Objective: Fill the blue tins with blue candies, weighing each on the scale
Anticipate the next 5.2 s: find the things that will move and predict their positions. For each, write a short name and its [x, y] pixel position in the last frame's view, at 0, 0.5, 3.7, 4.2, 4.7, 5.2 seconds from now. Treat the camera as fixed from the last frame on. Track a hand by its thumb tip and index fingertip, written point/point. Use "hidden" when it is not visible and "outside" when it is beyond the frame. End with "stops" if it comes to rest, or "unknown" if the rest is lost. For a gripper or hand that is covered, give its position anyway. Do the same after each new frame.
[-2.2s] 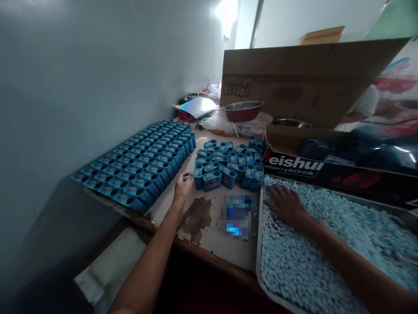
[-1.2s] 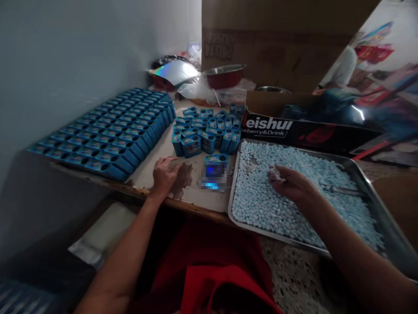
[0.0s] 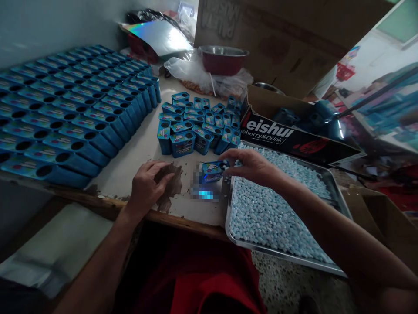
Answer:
blue tin: [181, 99] [181, 99] [181, 99] [180, 94] [196, 126] [218, 171]
handful of blue candies: [229, 163] [276, 175] hidden hidden [282, 173] [260, 180]
left hand: [172, 173]/[172, 166] [171, 167]/[169, 165] [166, 71]/[160, 67] [189, 96]/[184, 95] unknown
right hand: [222, 173]/[218, 163] [271, 174]/[277, 167] unknown

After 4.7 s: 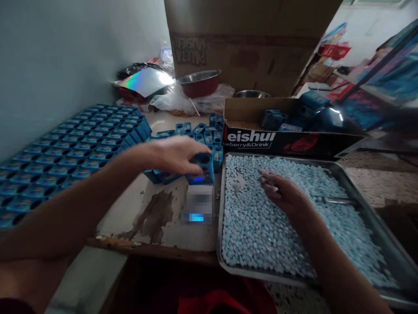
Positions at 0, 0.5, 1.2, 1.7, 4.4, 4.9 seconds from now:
blue tin: [177, 151] [200, 192] stops
handful of blue candies: [268, 182] [243, 195] [218, 174] [214, 176] hidden hidden
right hand: [260, 174]/[261, 172] [238, 198]/[239, 197] [213, 183]/[209, 183] [213, 182]/[206, 183] outside outside

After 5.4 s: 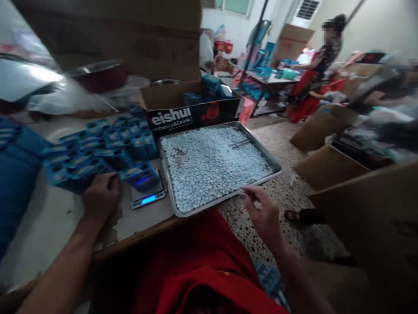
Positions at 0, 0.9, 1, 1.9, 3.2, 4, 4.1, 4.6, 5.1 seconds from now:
handful of blue candies: hidden hidden hidden [147, 163] [147, 160] [143, 162] [144, 164] [182, 146] [172, 156]
left hand: [120, 176]/[121, 172] [121, 181]/[122, 176] [121, 182]/[122, 175] [123, 182]/[124, 176] [122, 182]/[125, 177] [97, 179]/[94, 176] [96, 180]/[94, 177] [120, 164]/[115, 157] [141, 177]/[137, 156]
right hand: [243, 195]/[241, 188] [187, 158]/[193, 159] [187, 163]/[191, 160] [139, 162]/[134, 163] [136, 159]/[137, 158] [143, 169]/[138, 169] [142, 168]/[137, 169] [180, 147]/[180, 138] [160, 150]/[163, 148]

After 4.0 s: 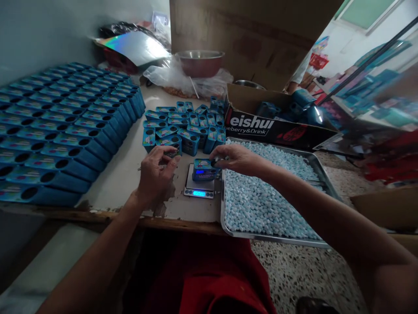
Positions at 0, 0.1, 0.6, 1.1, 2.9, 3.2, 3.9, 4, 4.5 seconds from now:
blue tin: hidden hidden hidden hidden [164, 118] [164, 115] [200, 164] [201, 170] [204, 169]
handful of blue candies: [219, 160] [219, 162] [254, 157] [249, 167] hidden hidden [254, 166] [253, 166] [232, 155]
left hand: [179, 157]/[176, 152] [179, 157]/[176, 153] [209, 156]/[206, 147] [209, 172]/[215, 150] [159, 92]/[157, 87] [164, 114]/[168, 109] [195, 162]/[203, 152] [200, 172]/[207, 163] [162, 176]/[163, 160]
right hand: [216, 165]/[210, 163] [216, 165]/[210, 163] [252, 158]/[256, 148] [242, 156]/[243, 155] unknown

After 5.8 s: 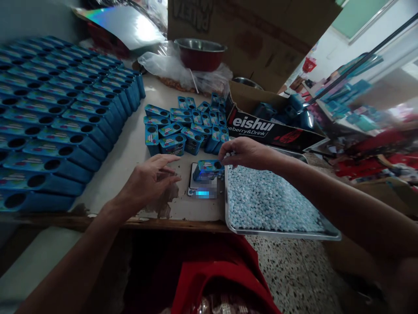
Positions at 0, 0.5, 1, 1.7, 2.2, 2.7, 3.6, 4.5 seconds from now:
blue tin: [210, 170] [210, 170] [210, 170] [210, 170] [210, 170] [216, 169] [218, 166] [215, 173]
handful of blue candies: [227, 156] [246, 165] [262, 172] [269, 182] [244, 164] hidden hidden hidden
left hand: [181, 177]/[181, 160] [185, 179]/[185, 161] [203, 167]/[201, 162] [212, 154]/[211, 151] [199, 152]/[197, 146] [217, 173]/[216, 162] [219, 170]/[210, 157] [202, 166]/[198, 160]
right hand: [222, 165]/[221, 163] [223, 162]/[223, 161] [260, 172]/[260, 164] [266, 175]/[261, 175] [241, 164]/[238, 163] [244, 168]/[240, 163] [243, 172]/[243, 162] [237, 147]/[241, 155]

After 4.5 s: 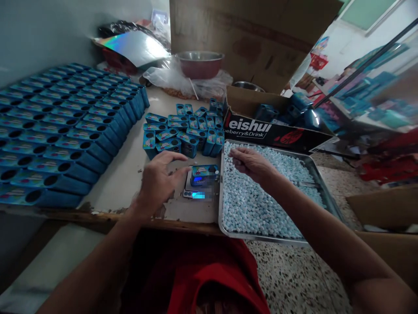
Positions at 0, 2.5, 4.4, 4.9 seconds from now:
blue tin: [205, 174] [146, 61] hidden hidden
blue tin: [150, 144] [150, 144] hidden [201, 173]
left hand: [192, 167]/[189, 162] [147, 67]/[144, 44] unknown
right hand: [226, 149]/[232, 157] [208, 161]/[205, 165] [271, 193]/[279, 185] [279, 172]/[279, 175]

